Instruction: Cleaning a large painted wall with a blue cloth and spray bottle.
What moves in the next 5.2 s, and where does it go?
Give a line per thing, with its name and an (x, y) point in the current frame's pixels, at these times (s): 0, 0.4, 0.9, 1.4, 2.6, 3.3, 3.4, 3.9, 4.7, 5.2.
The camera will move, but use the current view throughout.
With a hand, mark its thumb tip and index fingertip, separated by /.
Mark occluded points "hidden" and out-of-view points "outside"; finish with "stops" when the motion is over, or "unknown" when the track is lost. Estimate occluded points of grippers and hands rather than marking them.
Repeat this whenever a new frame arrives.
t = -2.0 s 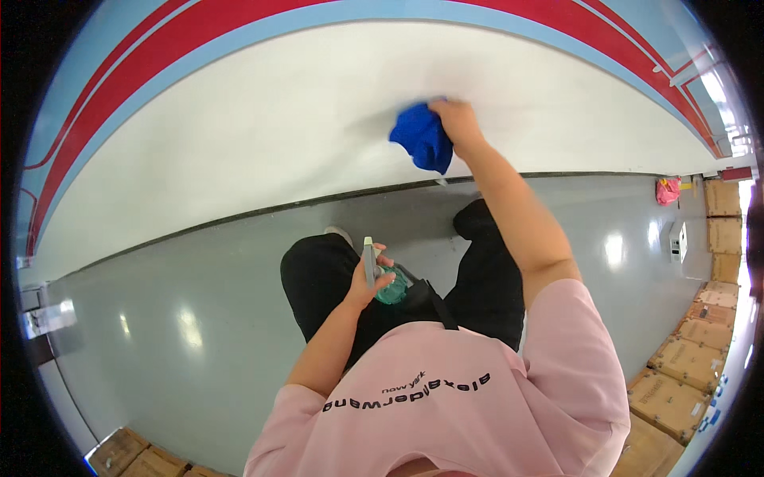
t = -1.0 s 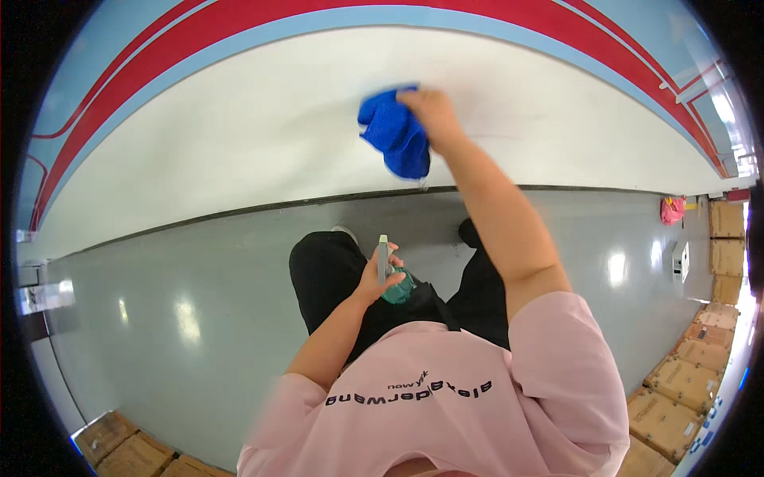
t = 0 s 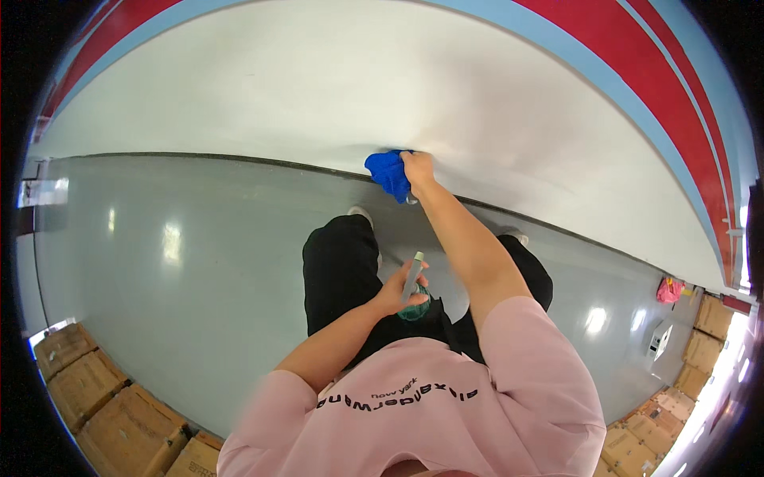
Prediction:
blue cleaning cloth: (389, 173) (375, 181) (371, 129) (378, 153) (304, 101) (583, 220) (588, 258) (493, 275) (463, 270) (512, 162)
green spray bottle with gray trigger: (414, 295) (412, 299) (409, 298) (410, 297) (412, 290) (409, 276) (405, 274) (428, 297) (419, 291) (415, 280)
left hand: (423, 300)/(422, 267) (422, 303)/(421, 270) (419, 301)/(418, 269) (421, 300)/(419, 268) (423, 289)/(417, 258) (416, 272)/(412, 242) (412, 273)/(411, 242) (428, 303)/(447, 277) (425, 293)/(436, 258) (423, 278)/(426, 245)
right hand: (396, 153)/(395, 162) (380, 156)/(384, 166) (374, 87)/(369, 99) (393, 122)/(386, 124) (334, 63)/(308, 65) (594, 213)/(586, 202) (596, 254)/(595, 243) (488, 285)/(492, 266) (470, 265)/(475, 254) (539, 152)/(531, 159)

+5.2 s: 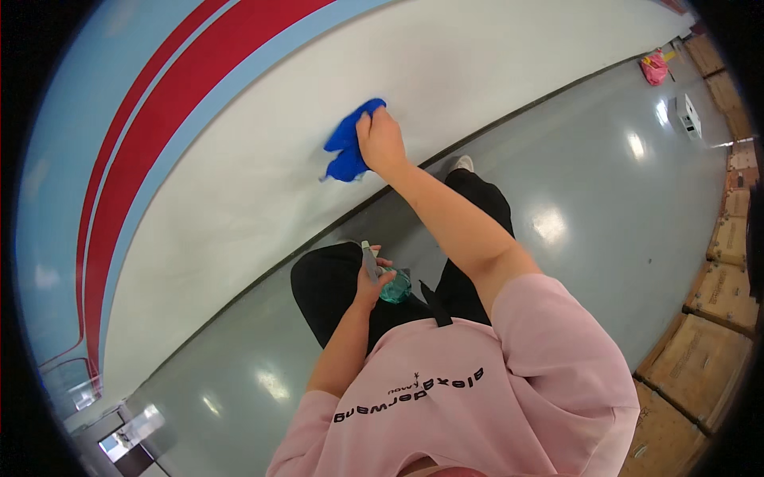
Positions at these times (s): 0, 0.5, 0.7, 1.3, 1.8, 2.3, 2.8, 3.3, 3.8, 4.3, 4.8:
blue cleaning cloth: (350, 142) (417, 109) (422, 92) (413, 158) (400, 135) (404, 140) (404, 125) (412, 115) (358, 162) (429, 136) (356, 58)
green spray bottle with gray trigger: (387, 279) (381, 281) (380, 285) (379, 289) (372, 291) (372, 290) (372, 289) (376, 285) (377, 280) stops
left hand: (391, 273)/(376, 247) (386, 281)/(374, 252) (385, 282)/(373, 254) (379, 283)/(367, 258) (374, 285)/(362, 259) (374, 284)/(361, 260) (376, 285)/(363, 259) (383, 281)/(369, 252) (383, 281)/(369, 251) (387, 284)/(374, 253) (390, 280)/(375, 247)
right hand: (357, 113)/(366, 120) (433, 80)/(438, 92) (442, 73)/(447, 73) (426, 140)/(425, 145) (410, 127)/(425, 117) (408, 136)/(421, 123) (401, 121)/(421, 109) (421, 105)/(441, 95) (366, 143)/(381, 119) (430, 116)/(432, 117) (353, 44)/(364, 29)

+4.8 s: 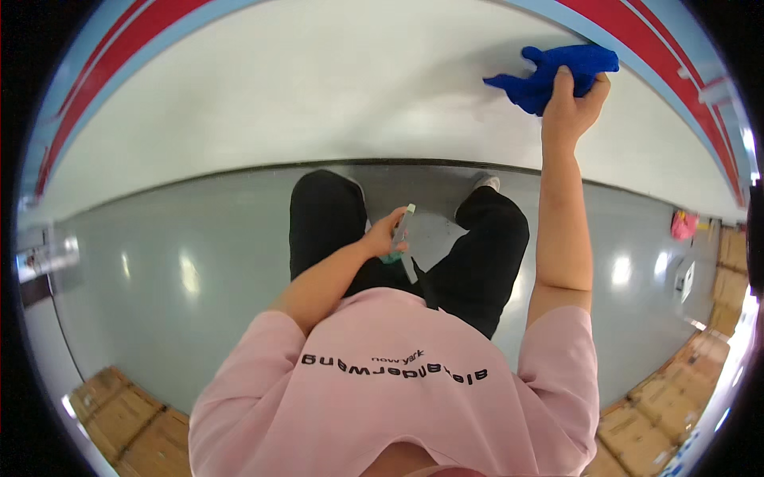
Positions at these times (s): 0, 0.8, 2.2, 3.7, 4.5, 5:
blue cleaning cloth: (552, 75) (394, 102) (393, 150) (439, 137) (416, 219) (409, 213)
green spray bottle with gray trigger: (396, 241) (403, 243) (414, 255) (407, 243) (395, 244) (387, 239)
left hand: (402, 249)/(407, 212) (404, 255)/(410, 217) (410, 269)/(421, 233) (411, 249)/(423, 214) (399, 248)/(411, 219) (392, 241)/(399, 208)
right hand: (561, 67)/(573, 65) (402, 96)/(389, 85) (408, 131)/(402, 131) (443, 140)/(444, 135) (450, 344)/(466, 318) (463, 353)/(484, 335)

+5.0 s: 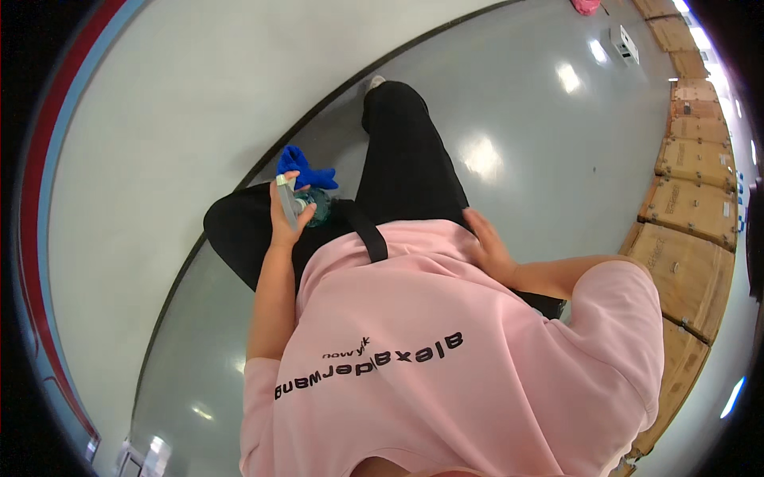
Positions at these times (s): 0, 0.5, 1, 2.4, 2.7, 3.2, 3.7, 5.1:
blue cleaning cloth: (303, 169) (315, 171) (312, 172) (318, 168) (325, 167) (317, 171) (295, 158) (208, 112)
green spray bottle with gray trigger: (306, 206) (313, 206) (316, 206) (316, 204) (318, 202) (314, 209) (305, 216) (321, 200)
left hand: (311, 204)/(291, 173) (322, 208)/(306, 178) (322, 205)/(303, 178) (324, 205)/(308, 174) (326, 205)/(315, 171) (321, 208)/(305, 176) (303, 221)/(279, 177) (327, 200)/(311, 173)
right hand: (462, 244)/(468, 212) (492, 228)/(481, 240) (516, 237)/(503, 245) (534, 274)/(522, 277) (528, 285)/(518, 287) (510, 253)/(503, 260) (313, 164)/(301, 144) (207, 139)/(202, 142)

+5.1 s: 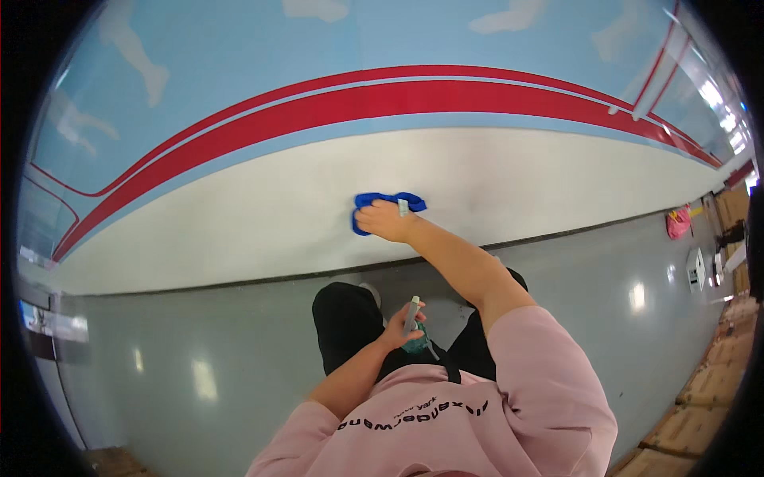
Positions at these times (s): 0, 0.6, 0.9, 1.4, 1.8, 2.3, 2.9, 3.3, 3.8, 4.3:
blue cleaning cloth: (382, 205) (531, 30) (570, 129) (607, 121) (592, 147) (467, 199) (525, 169) (551, 147) (498, 189) (490, 152)
green spray bottle with gray trigger: (414, 332) (404, 330) (401, 330) (397, 336) (396, 338) (392, 343) (401, 340) (402, 336) (406, 334) (412, 340)
left hand: (419, 334)/(420, 307) (407, 334)/(409, 306) (406, 332)/(405, 303) (401, 336)/(402, 306) (399, 340)/(401, 309) (397, 345)/(394, 312) (404, 343)/(405, 314) (405, 341)/(407, 310) (409, 338)/(410, 308) (415, 346)/(419, 314)
right hand: (367, 226)/(361, 224) (519, 46)/(528, 18) (574, 117)/(594, 110) (611, 124)/(621, 127) (597, 149)/(602, 154) (462, 203)/(461, 194) (515, 167)/(545, 168) (542, 146)/(556, 142) (483, 210)/(480, 203) (464, 165)/(477, 154)

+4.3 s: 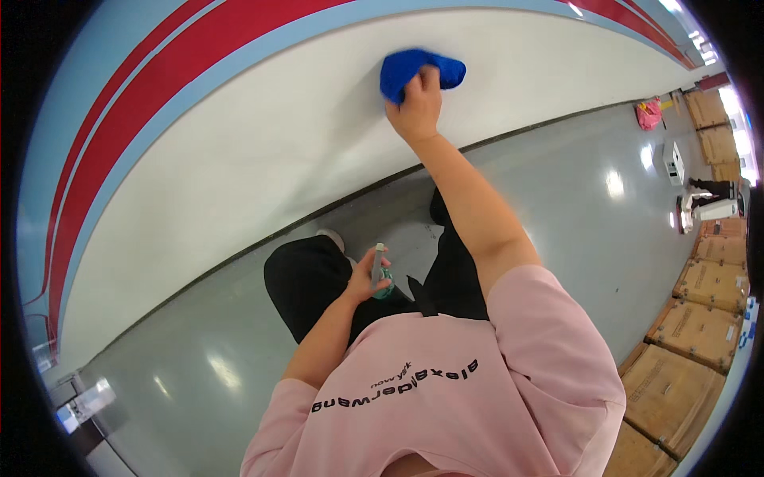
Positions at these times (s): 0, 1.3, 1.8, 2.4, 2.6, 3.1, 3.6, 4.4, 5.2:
blue cleaning cloth: (415, 72) (383, 151) (345, 182) (290, 204) (345, 218) (323, 210) (308, 222) (339, 243) (315, 275)
green spray bottle with gray trigger: (380, 277) (380, 292) (372, 301) (352, 319) (345, 320) (349, 321) (337, 341) (341, 354) (353, 365)
left hand: (384, 282)/(381, 249) (387, 297)/(381, 266) (379, 311)/(374, 280) (357, 329)/(351, 299) (349, 327)/(344, 297) (355, 331)/(351, 299) (343, 352)/(337, 322) (346, 362)/(341, 336) (358, 373)/(352, 350)
right hand: (390, 90)/(402, 76) (387, 161)/(390, 141) (347, 191)/(337, 189) (301, 205)/(295, 203) (347, 224)/(344, 214) (324, 211)/(337, 195) (311, 222)/(321, 203) (340, 245)/(351, 225) (315, 266)/(320, 260)

